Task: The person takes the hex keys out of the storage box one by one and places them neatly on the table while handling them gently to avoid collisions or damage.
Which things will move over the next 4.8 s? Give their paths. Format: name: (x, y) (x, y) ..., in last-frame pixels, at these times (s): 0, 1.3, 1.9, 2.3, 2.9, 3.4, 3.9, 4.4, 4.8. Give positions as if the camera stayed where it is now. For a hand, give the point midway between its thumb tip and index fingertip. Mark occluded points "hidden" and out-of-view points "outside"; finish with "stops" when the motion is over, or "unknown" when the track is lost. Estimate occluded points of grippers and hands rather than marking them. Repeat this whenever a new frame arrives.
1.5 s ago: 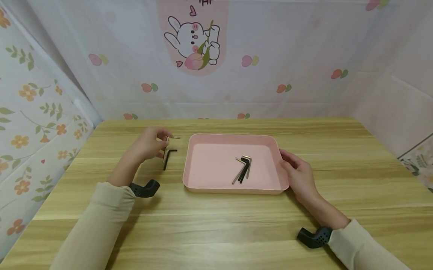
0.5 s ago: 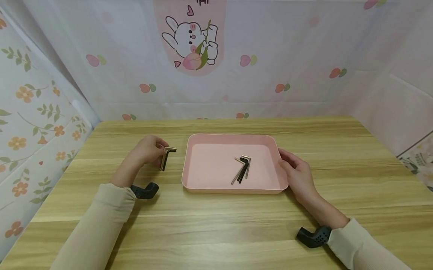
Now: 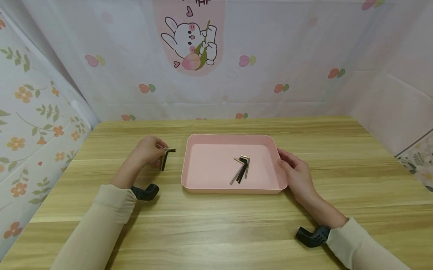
left hand: (167, 150) (169, 152) (169, 149) (169, 144) (207, 147) (232, 159) (245, 166) stops

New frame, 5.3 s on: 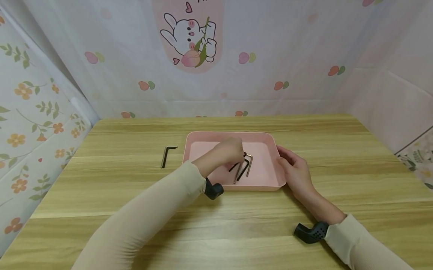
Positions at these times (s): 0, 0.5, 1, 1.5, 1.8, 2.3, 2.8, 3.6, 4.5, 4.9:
black hex key: (237, 163) (234, 157) (228, 147) (215, 141) (196, 135) (179, 137) (167, 140) (163, 148) (164, 151) (163, 152)
left hand: (242, 159) (242, 155) (234, 144) (222, 136) (204, 130) (185, 131) (172, 134) (167, 144) (168, 146) (170, 146)

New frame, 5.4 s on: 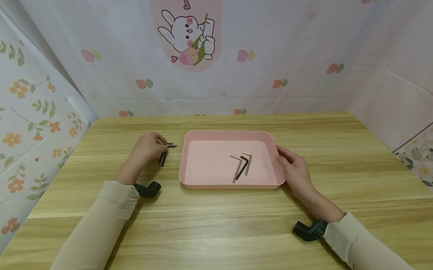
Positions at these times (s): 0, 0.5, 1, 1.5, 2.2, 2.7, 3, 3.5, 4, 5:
long silver hex key: (239, 166) (239, 166) (239, 166) (239, 166) (239, 166) (239, 166) (238, 166) (234, 166) (235, 166) (240, 156)
left hand: (168, 146) (168, 146) (166, 138) (189, 135) (231, 151) (236, 162) (240, 163) (241, 161) (242, 158) (246, 154)

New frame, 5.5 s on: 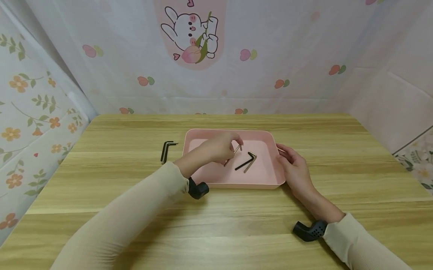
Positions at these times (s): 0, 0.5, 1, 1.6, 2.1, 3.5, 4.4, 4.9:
long silver hex key: (234, 153) (223, 145) (208, 137) (188, 129) (179, 132) (161, 143) (162, 146) (162, 149)
left hand: (239, 150) (229, 145) (214, 134) (194, 126) (184, 127) (165, 139) (165, 142) (167, 142)

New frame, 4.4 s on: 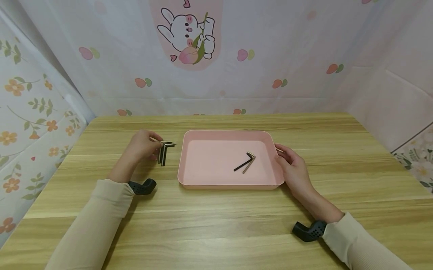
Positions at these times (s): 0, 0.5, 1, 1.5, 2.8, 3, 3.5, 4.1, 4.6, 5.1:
left hand: (163, 143) (165, 144) (167, 145) (168, 145) (225, 143) (228, 144) (240, 145) (245, 159) stops

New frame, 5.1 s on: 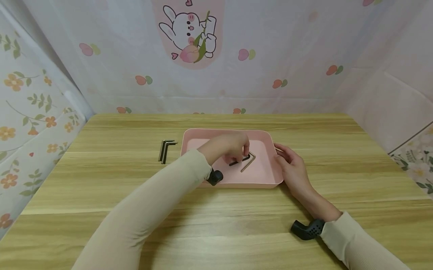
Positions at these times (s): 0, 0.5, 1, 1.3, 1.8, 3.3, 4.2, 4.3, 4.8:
black hex key: (242, 160) (242, 159) (240, 153) (236, 149) (226, 142) (195, 133) (171, 131) (169, 132) (162, 136)
left hand: (244, 160) (245, 160) (244, 153) (242, 149) (231, 140) (200, 130) (178, 127) (176, 128) (168, 132)

